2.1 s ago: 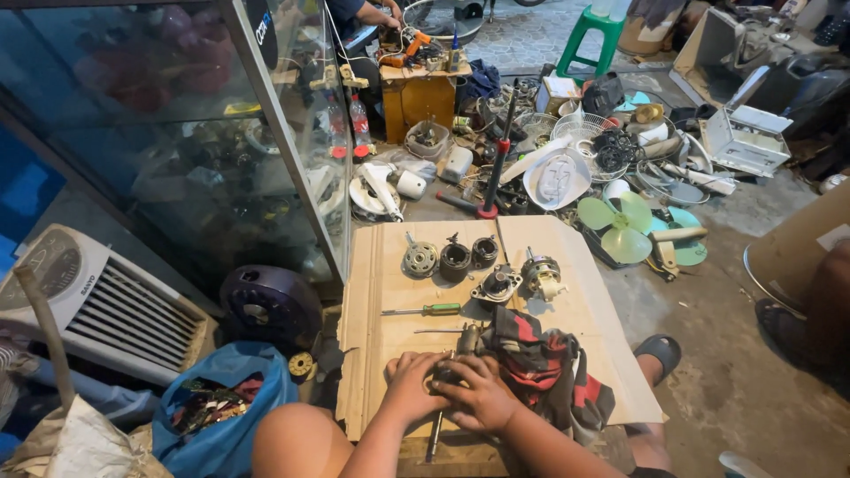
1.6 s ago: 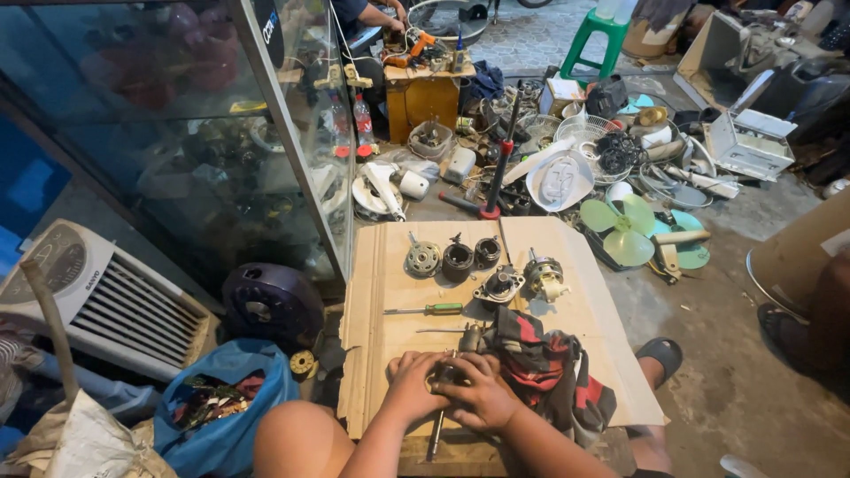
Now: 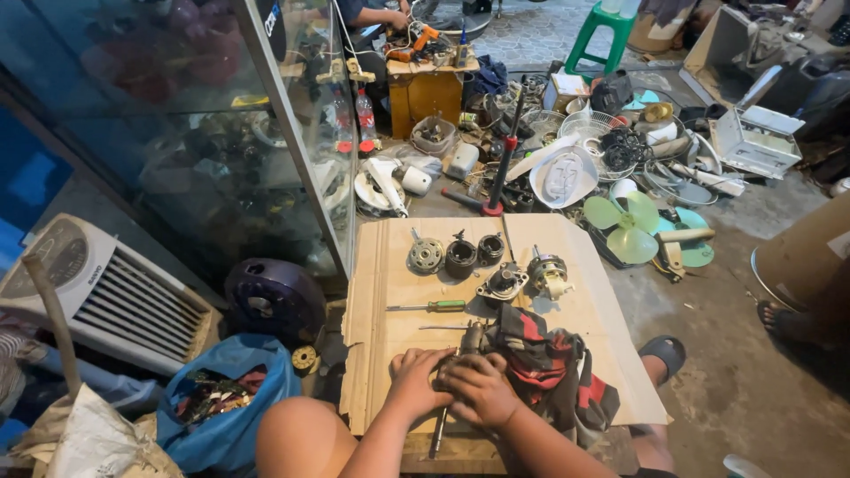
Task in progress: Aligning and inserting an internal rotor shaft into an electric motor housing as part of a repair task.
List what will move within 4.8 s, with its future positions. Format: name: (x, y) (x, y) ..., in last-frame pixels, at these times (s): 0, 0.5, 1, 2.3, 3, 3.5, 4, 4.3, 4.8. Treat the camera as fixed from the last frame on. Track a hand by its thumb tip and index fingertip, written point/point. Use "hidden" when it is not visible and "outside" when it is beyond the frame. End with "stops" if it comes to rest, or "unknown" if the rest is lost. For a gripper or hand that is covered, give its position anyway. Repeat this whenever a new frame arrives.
right hand: (452, 403)/(442, 377) (453, 397)/(442, 374) (463, 392)/(447, 373) (457, 380)/(450, 371) (452, 387)/(446, 381) (456, 385)/(449, 380) stops

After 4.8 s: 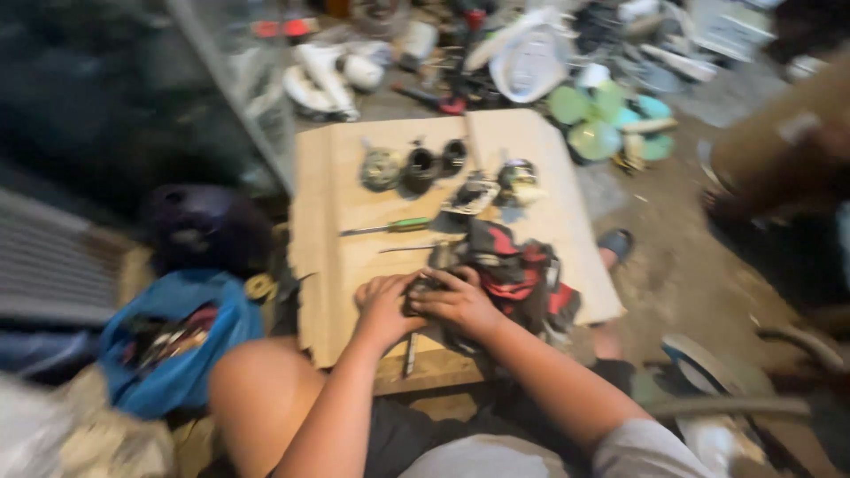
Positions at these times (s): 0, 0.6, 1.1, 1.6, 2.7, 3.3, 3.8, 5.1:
right hand: (428, 308)/(418, 302) (431, 312)/(422, 302) (433, 313)/(420, 303) (435, 319)/(421, 308) (431, 307)/(417, 301) (434, 307)/(427, 303) (436, 310)/(430, 309) (445, 313)/(442, 314)

